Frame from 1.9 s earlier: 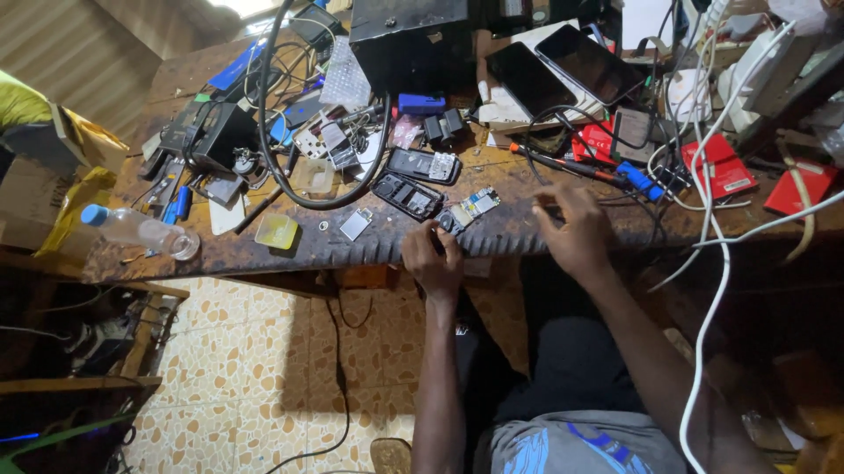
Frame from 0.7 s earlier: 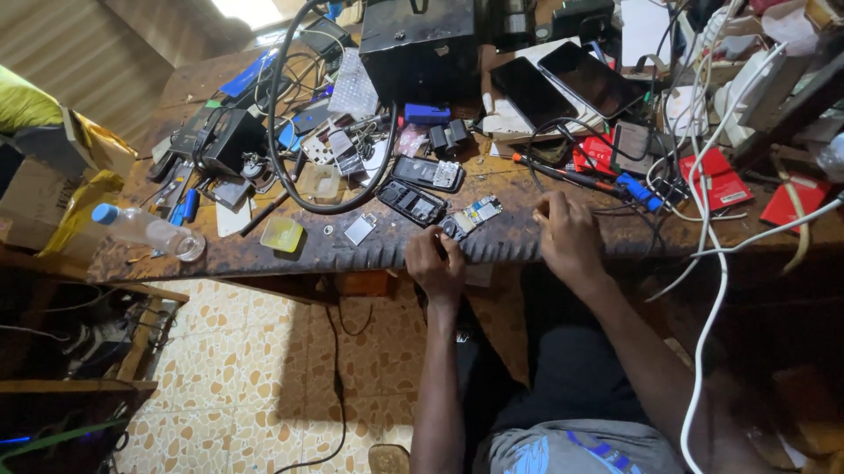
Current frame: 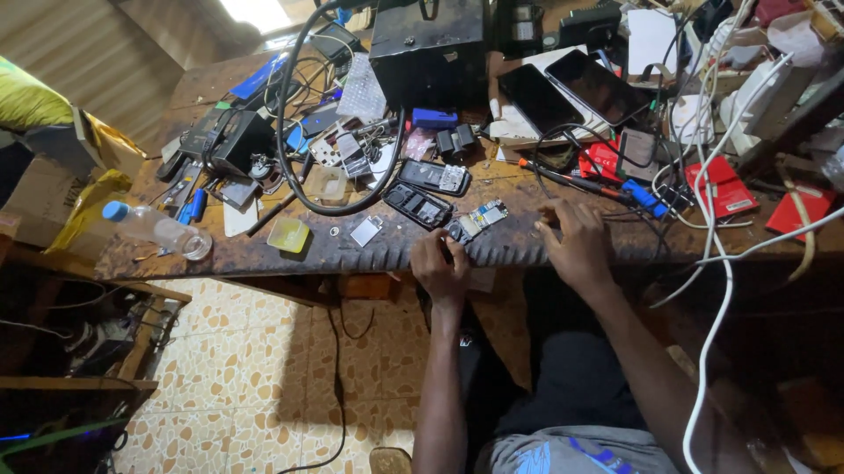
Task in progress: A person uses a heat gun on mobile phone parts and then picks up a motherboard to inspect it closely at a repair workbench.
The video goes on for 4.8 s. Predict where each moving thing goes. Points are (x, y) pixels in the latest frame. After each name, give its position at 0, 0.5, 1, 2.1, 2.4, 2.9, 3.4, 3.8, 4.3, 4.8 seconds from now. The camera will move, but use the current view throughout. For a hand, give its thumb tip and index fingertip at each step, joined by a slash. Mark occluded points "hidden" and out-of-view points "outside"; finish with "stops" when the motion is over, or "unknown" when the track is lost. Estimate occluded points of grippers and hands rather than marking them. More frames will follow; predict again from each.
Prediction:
left hand: (446, 239)/(448, 236) (444, 238)/(446, 235) (379, 34)/(386, 1) (397, 20)/outside (422, 13)/outside (420, 22)/outside (426, 14)/outside (425, 13)/outside (422, 24)/outside (422, 21)/outside
right hand: (537, 225)/(541, 211) (537, 233)/(542, 219) (537, 226)/(545, 227) stops

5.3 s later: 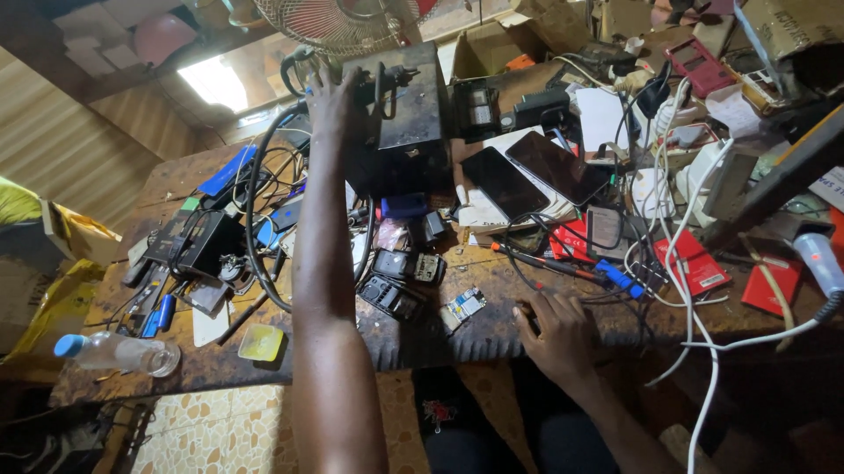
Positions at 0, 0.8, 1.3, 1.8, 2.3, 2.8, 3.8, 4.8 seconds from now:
left hand: (381, 106)/(364, 74) (379, 107)/(361, 68) (378, 107)/(362, 69) (378, 107)/(360, 69) (378, 106)/(359, 69) outside (420, 17)/outside (426, 24)/outside

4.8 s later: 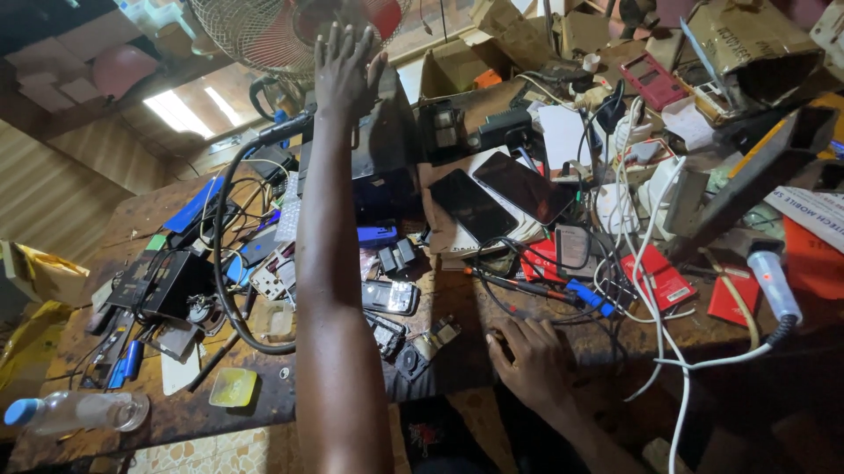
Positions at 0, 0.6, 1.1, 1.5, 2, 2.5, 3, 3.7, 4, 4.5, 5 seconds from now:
left hand: (384, 55)/(370, 25) (339, 76)/(327, 61) (386, 390)/(400, 391) (391, 367)/(388, 362) (402, 350)/(387, 337) stops
right hand: (492, 336)/(493, 331) (493, 333)/(500, 329) (491, 332)/(497, 324) (487, 333)/(487, 325) (446, 359)/(445, 327) (441, 356)/(431, 329) (444, 353)/(434, 326) (443, 351)/(438, 326) (444, 354)/(434, 327) (443, 352)/(435, 328) (446, 349)/(442, 326)

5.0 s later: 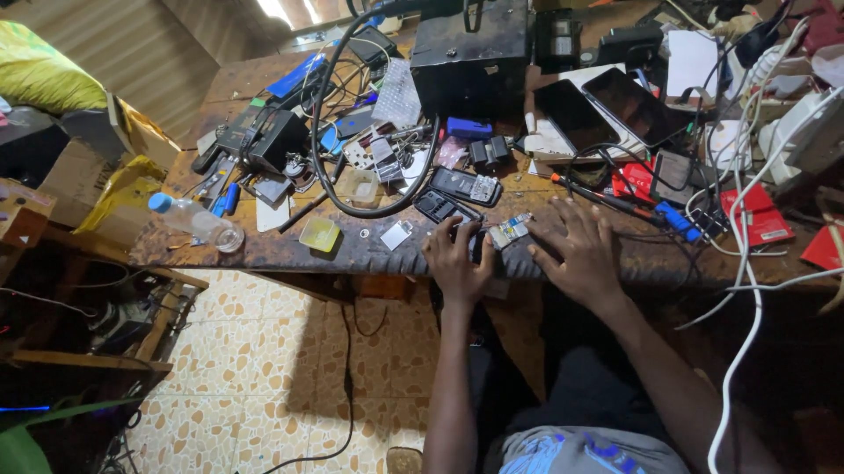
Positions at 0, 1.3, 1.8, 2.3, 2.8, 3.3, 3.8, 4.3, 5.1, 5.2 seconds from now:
clear plastic bottle with blue cap: (198, 221) (198, 221) (197, 225) (193, 238) (433, 279) (471, 280) (473, 286) (576, 274) (597, 181) (595, 180)
left hand: (487, 235)/(477, 228) (352, 264)/(355, 257) (227, 222)/(162, 239) (229, 228)/(170, 237) (465, 291)/(423, 266) (500, 294)/(461, 269) (506, 298)/(466, 274) (622, 285)/(566, 256) (475, 281)/(466, 269) (480, 281)/(469, 271)
right hand: (528, 248)/(529, 226) (563, 232)/(575, 239) (558, 239)/(568, 233) (551, 250)/(555, 215) (532, 271)/(531, 225) (531, 271)/(532, 225) (541, 266)/(546, 221) (597, 318)/(601, 312) (627, 161)/(627, 151) (618, 161)/(624, 151)

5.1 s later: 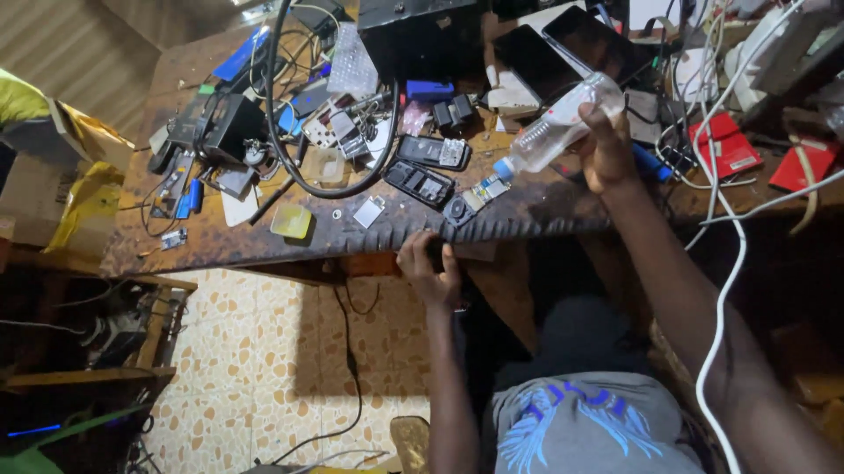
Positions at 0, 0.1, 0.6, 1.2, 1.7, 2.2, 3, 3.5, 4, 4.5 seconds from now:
clear plastic bottle with blue cap: (559, 126) (556, 125) (541, 131) (535, 133) (530, 134) (524, 142) (513, 143) (536, 130) (542, 130) (546, 134)
right hand: (586, 101)/(587, 91) (577, 103)/(583, 91) (555, 111)/(567, 103) (553, 107)/(566, 103) (546, 112)/(560, 107) (536, 117)/(549, 114) (526, 117)/(544, 112) (550, 107)/(569, 110) (557, 104)/(575, 108) (559, 114)/(576, 114)

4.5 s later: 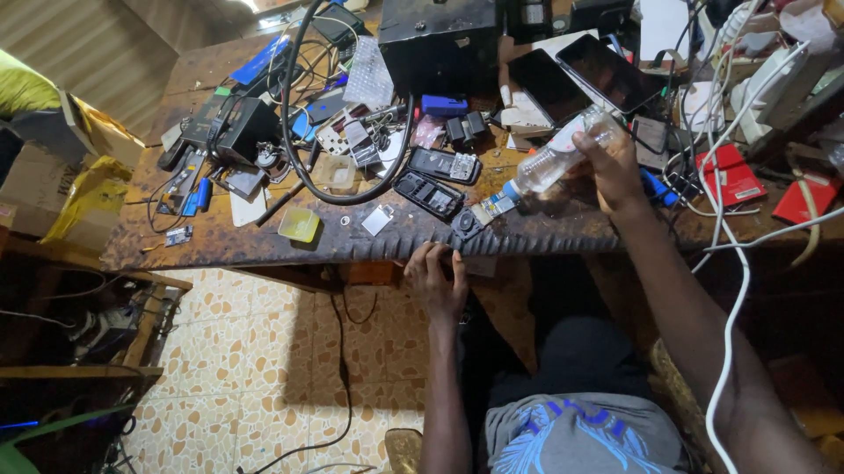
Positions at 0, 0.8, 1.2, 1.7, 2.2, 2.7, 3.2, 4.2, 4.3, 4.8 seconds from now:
clear plastic bottle with blue cap: (562, 154) (558, 164) (561, 160) (556, 160) (565, 156) (570, 157) (567, 147) (580, 165) (589, 166) (515, 281)
left hand: (454, 253)/(448, 250) (455, 254)/(449, 250) (454, 253)/(447, 249) (454, 253)/(447, 248) (456, 253)/(447, 248) (456, 253)/(449, 249) (455, 253)/(448, 249) (455, 253)/(448, 250) (456, 254)/(448, 250) (512, 303)/(480, 262)
right hand: (572, 136)/(589, 137) (572, 144)/(586, 147) (577, 141)/(590, 146) (570, 139)/(584, 141) (582, 139)/(597, 137) (586, 138)/(602, 139) (584, 131)/(598, 135) (630, 151)/(606, 167) (639, 160)/(611, 176) (554, 274)/(528, 278)

